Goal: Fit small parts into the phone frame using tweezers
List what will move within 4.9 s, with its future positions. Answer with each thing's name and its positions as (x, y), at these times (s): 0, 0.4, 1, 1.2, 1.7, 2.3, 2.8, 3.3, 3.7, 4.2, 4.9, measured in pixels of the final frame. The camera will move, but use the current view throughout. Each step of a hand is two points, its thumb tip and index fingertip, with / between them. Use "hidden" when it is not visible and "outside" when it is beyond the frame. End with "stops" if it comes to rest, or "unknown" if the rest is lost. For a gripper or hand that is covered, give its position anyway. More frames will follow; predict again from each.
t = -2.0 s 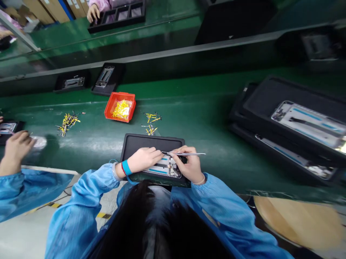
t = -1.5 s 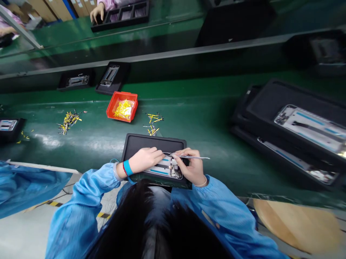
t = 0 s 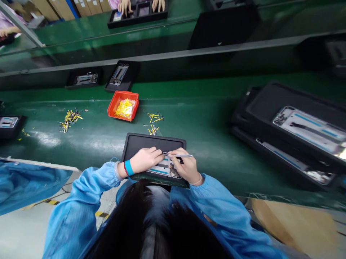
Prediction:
metal tweezers: (180, 155) (195, 151) (208, 152) (213, 155) (193, 167) (197, 168) (205, 163) (216, 130) (196, 91) (158, 81) (206, 98)
black tray with phone frame: (156, 159) (156, 159) (156, 159) (156, 159) (156, 159) (156, 159) (159, 160) (180, 109) (184, 68) (195, 67) (195, 67)
black tray with phone frame: (122, 76) (122, 76) (122, 76) (122, 76) (122, 76) (122, 76) (122, 76) (122, 76) (122, 76) (131, 71) hidden
left hand: (160, 159)/(161, 159) (161, 155)/(160, 153) (156, 153)/(161, 154) (155, 154)/(161, 154) (156, 156)/(163, 154) (161, 157)/(164, 156) (166, 151)/(167, 151) (140, 125)/(141, 125) (121, 123)/(122, 125) (126, 126)/(129, 128) (138, 132)/(146, 122)
right hand: (170, 155)/(168, 157) (180, 150)/(179, 150) (193, 149)/(193, 148) (206, 154)/(200, 151) (188, 163)/(187, 163) (181, 165)/(189, 164) (183, 160)/(189, 156) (196, 120)/(205, 127) (187, 83)/(185, 85) (151, 77)/(155, 77) (184, 106)/(192, 103)

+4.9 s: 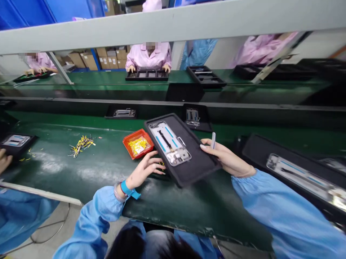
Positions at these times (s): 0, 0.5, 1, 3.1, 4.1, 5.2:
metal tweezers: (213, 142) (236, 218) (215, 225) (193, 209) hidden (113, 127)
black tray with phone frame: (181, 149) (180, 179) (188, 187) (165, 186) (97, 137) (94, 136)
left hand: (157, 164)/(161, 155) (167, 201)/(165, 187) (171, 215)/(162, 188) (165, 210)/(161, 194) (104, 138)/(104, 138) (103, 142)/(101, 138)
right hand: (196, 146)/(200, 144) (212, 181)/(210, 168) (203, 190)/(189, 182) (179, 178)/(168, 179) unknown

